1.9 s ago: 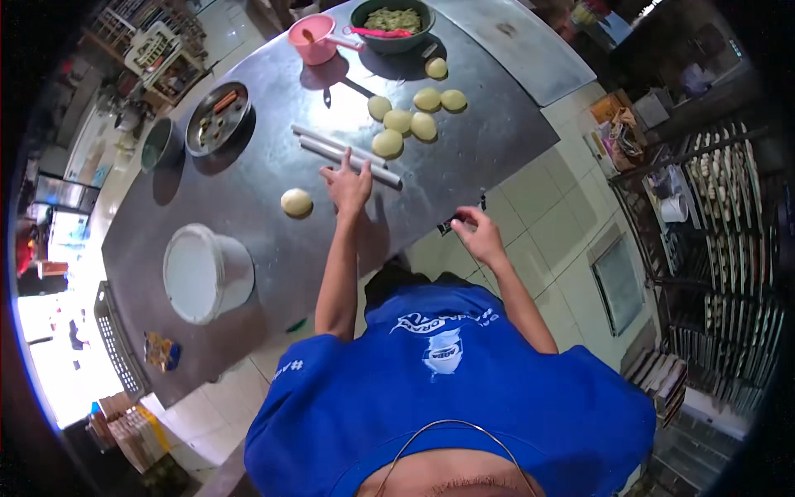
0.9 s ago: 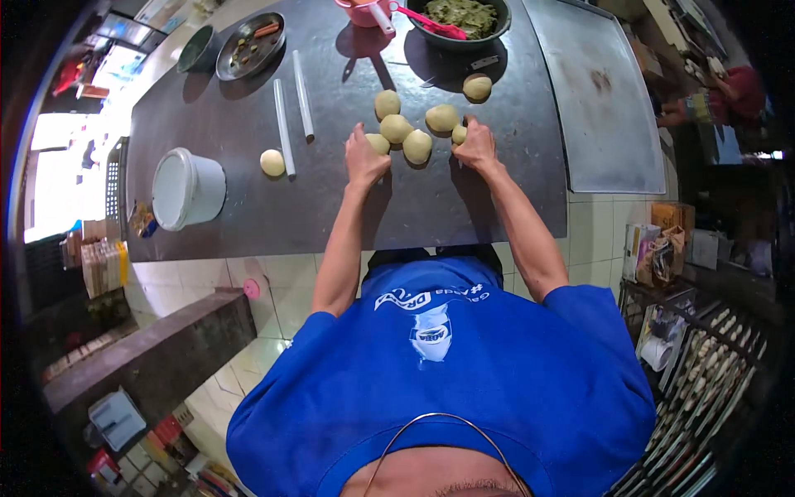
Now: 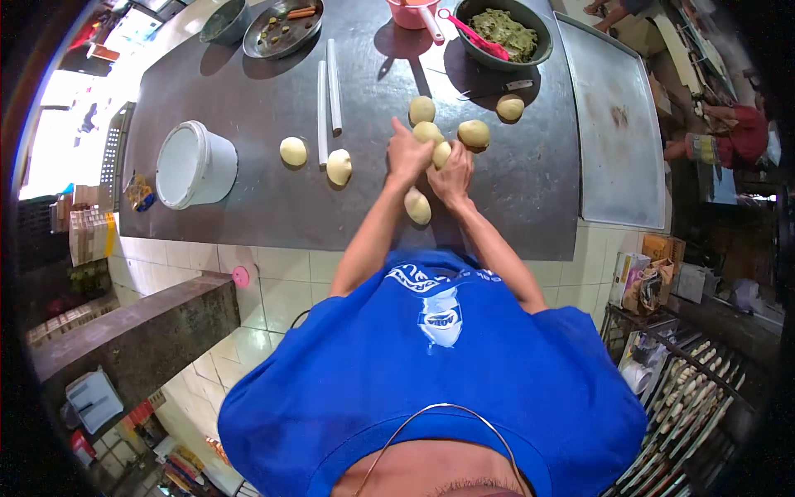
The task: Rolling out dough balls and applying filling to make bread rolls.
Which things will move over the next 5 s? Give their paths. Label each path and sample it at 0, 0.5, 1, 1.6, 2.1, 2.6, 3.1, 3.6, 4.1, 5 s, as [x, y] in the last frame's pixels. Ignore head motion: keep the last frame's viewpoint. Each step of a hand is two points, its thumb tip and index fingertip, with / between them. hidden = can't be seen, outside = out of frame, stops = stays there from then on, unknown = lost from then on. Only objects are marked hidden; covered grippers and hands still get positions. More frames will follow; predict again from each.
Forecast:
white rolling pin: [322, 113] [322, 113] [322, 113] [298, 84] [553, 186] [576, 220] [583, 215] [561, 201] [519, 174] [511, 208]
pale dough piece: [417, 206] [417, 206] [413, 204] [511, 188] [522, 198] [533, 204] [513, 203] stops
pale dough piece: [473, 133] [473, 133] [473, 133] [473, 133] [473, 133] [473, 133] [484, 137] [428, 107] stops
pale dough piece: [426, 133] [382, 125] [356, 105] stops
pale dough ball: [442, 154] [504, 170] [452, 141] [452, 141] [466, 152] [385, 100] stops
left hand: [432, 141]/[391, 122] [390, 129]/[369, 103] [338, 149]/[316, 136] [302, 118]/[294, 109] [476, 168]/[481, 148] [554, 222]/[535, 202] [511, 158]/[501, 139] [500, 137]/[483, 110] [525, 159]/[520, 132] [492, 217]/[496, 195]
right hand: [430, 162]/[453, 146] [489, 174]/[511, 167] [404, 204]/[413, 184] [498, 195]/[524, 179] [551, 217]/[557, 215] [573, 252]/[575, 254] [580, 250]/[583, 250] [571, 240]/[577, 229] [547, 156]/[560, 139] [538, 230]/[542, 210]

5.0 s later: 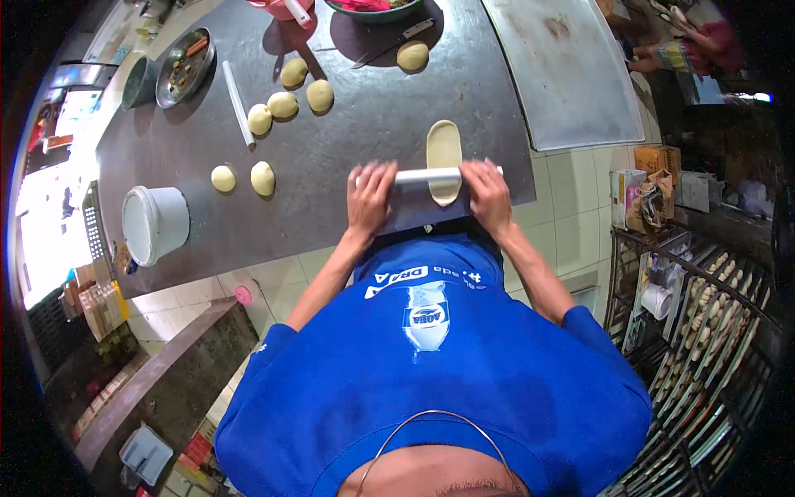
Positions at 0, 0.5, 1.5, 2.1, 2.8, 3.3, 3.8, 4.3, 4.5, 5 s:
white rolling pin: [429, 175] [432, 129] [363, 161] [317, 135] [317, 135] [317, 135] [309, 156] [368, 125] [396, 193] [391, 126]
pale dough piece: [443, 162] [443, 162] [443, 162] [442, 207] [504, 142] [494, 142] stops
pale dough piece: [412, 56] [412, 56] [412, 56] [412, 56] [412, 56] [429, 61] [371, 188] [374, 180] stops
left hand: [398, 195]/[398, 170] [408, 142]/[412, 115] [340, 204]/[334, 188] [442, 194]/[459, 210] [510, 104]/[516, 89] [433, 76]/[411, 61] [376, 192]/[350, 178] [389, 185]/[357, 157] [355, 203]/[344, 175] [360, 152]/[361, 126]
right hand: [459, 194]/[460, 169] [453, 92]/[472, 69] [457, 163]/[465, 145] [464, 224]/[460, 222] [517, 205]/[513, 190] [475, 189]/[471, 177] [341, 145]/[319, 134] [392, 133]/[385, 122] [416, 192]/[404, 178] [400, 91]/[417, 67]

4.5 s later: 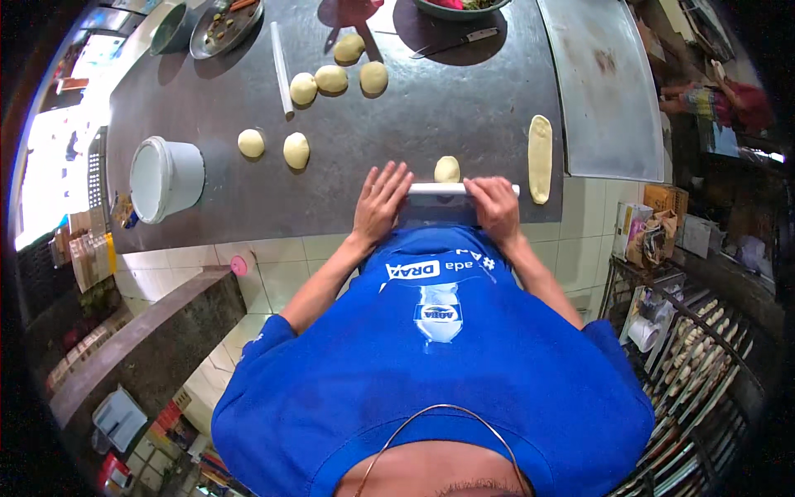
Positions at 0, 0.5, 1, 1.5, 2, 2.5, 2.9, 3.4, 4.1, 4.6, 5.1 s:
white rolling pin: [445, 189] [448, 122] [429, 212] [431, 199] [448, 105] [420, 95] [420, 95] [420, 95] [432, 182] [399, 129] [392, 143]
pale dough piece: [447, 171] [447, 171] [447, 171] [447, 171] [447, 171] [443, 198] [500, 199] [512, 162] stops
pale dough piece: [296, 150] [296, 150] [296, 150] [296, 150] [296, 150] [296, 150] [296, 150] [296, 150] [384, 128] [419, 144] [419, 144]
left hand: [409, 192]/[406, 162] [420, 142]/[424, 116] [404, 238]/[401, 202] [397, 214]/[404, 194] [409, 122]/[423, 104] [434, 188]/[455, 211] [503, 170]/[503, 167] [505, 130]/[513, 103] [379, 147]/[348, 125] [389, 133]/[384, 100] [380, 146]/[372, 108]
right hand: [472, 192]/[464, 177] [469, 91]/[489, 72] [451, 226]/[465, 200] [457, 216]/[455, 199] [478, 78]/[490, 67] [461, 193]/[452, 185] [523, 255]/[521, 249] [512, 229]/[513, 211] [457, 193]/[446, 181] [429, 119]/[436, 96] [412, 127]/[434, 99]

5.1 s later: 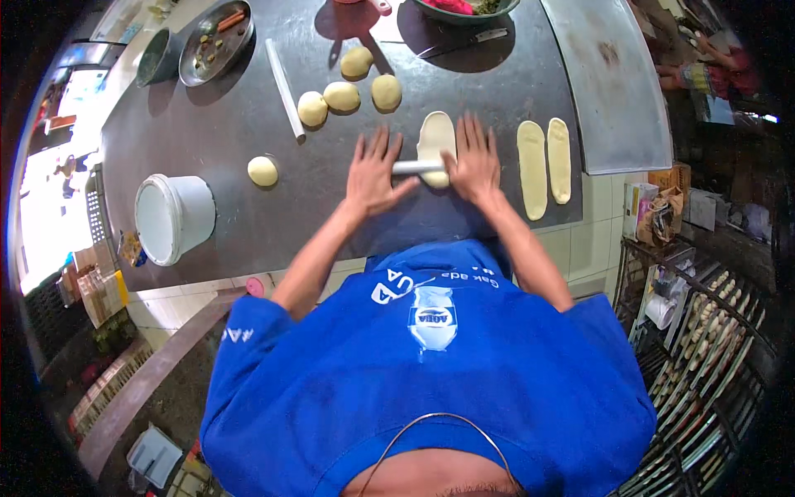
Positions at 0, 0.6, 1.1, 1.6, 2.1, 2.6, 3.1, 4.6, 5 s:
white rolling pin: [422, 166] [429, 220] [338, 187] [318, 181] [318, 181] [318, 181] [303, 229] [393, 241] [353, 173]
pale dough piece: [436, 149] [436, 149] [436, 149] [436, 216] [503, 163] [501, 177] stops
pale dough piece: [386, 92] [386, 92] [386, 92] [386, 92] [386, 92] [386, 92] [387, 188] stops
left hand: [415, 175]/[402, 134] [409, 210]/[400, 180] [326, 235]/[318, 223] [429, 226]/[455, 241] [519, 140]/[521, 123] [387, 180]/[371, 157] [307, 265]/[300, 253] [363, 262]/[363, 239] [332, 174]/[316, 154]
right hand: [444, 150]/[464, 119] [458, 203]/[470, 177] [454, 157]/[464, 143] [460, 266]/[453, 262] [517, 241]/[516, 232] [451, 172]/[460, 147] [378, 216]/[385, 186] [421, 245]/[412, 226] [379, 156]/[381, 127]

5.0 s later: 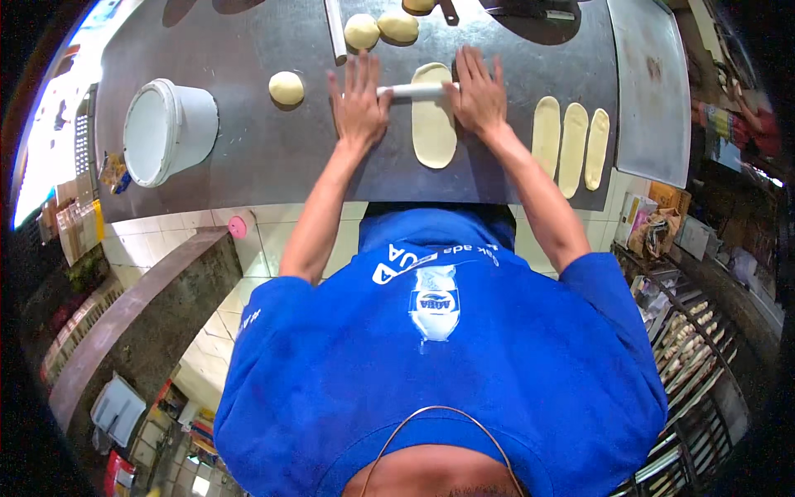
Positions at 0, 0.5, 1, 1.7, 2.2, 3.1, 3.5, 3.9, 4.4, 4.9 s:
white rolling pin: [417, 91] [403, 53] [397, 65] [397, 65] [387, 88] [381, 73] [381, 149] [384, 184] [327, 138] [301, 119]
pale dough piece: [434, 117] [434, 117] [458, 193] [512, 136] stops
pale dough piece: [286, 88] [286, 88] [286, 88] [286, 88] [287, 85] [389, 123] [389, 123] [389, 123] [389, 123] [399, 184]
left hand: [390, 88]/[378, 61] [379, 87]/[379, 70] [447, 155]/[466, 165] [518, 90]/[532, 75] [296, 85]/[263, 87] [358, 89]/[348, 69] [368, 176]/[346, 130] [359, 212]/[355, 178] [309, 184]/[303, 166] [382, 173]/[408, 184]
right hand: [448, 82]/[458, 53] [440, 65]/[455, 58] [483, 226]/[476, 217] [507, 197]/[503, 179] [421, 76]/[406, 66] [393, 34]/[414, 3] [397, 155]/[415, 119] [417, 184]/[426, 152] [411, 114]/[424, 92] [408, 214]/[399, 204]

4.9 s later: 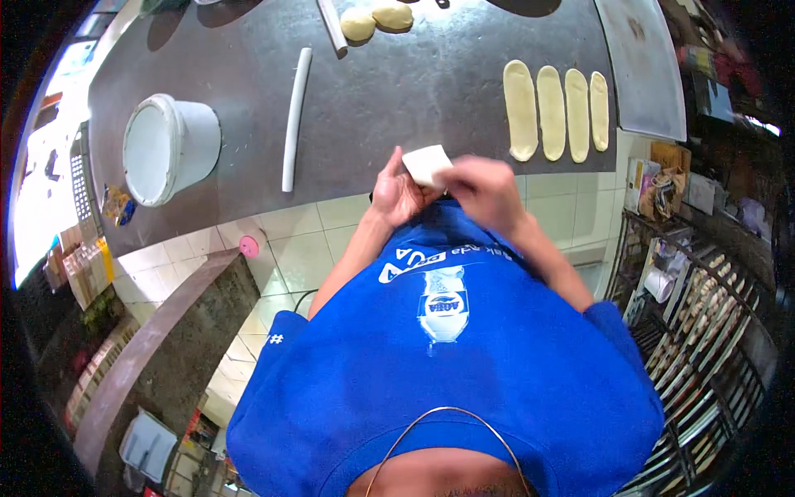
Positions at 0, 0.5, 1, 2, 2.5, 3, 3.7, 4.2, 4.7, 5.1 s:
white rolling pin: [294, 118] [294, 118] [294, 118] [409, 105] [354, 100] [361, 36] [351, 114] [352, 87] [365, 20] [286, 18]
pale dough piece: [427, 165] [497, 109] [489, 103] stops
pale dough piece: [358, 24] [358, 24] [358, 24] [359, 18] [357, 78] [357, 78] [357, 78] [357, 78] [357, 78] [357, 71]
left hand: [411, 154]/[439, 162] [512, 73]/[511, 57] [373, 122]/[364, 99] [351, 26]/[322, 13] [313, 116]/[291, 86] [335, 54]/[334, 32] [324, 101]/[316, 71] [320, 103]/[321, 78] [341, 20]/[344, 7] [280, 37]/[271, 20]
right hand: [450, 188]/[441, 178] [516, 173]/[513, 163] [454, 135]/[442, 117] [412, 152]/[413, 128] [377, 107]/[369, 86] [369, 4]/outside [380, 93]/[388, 65] [385, 99]/[392, 75] outside [358, 23]/[363, 15]

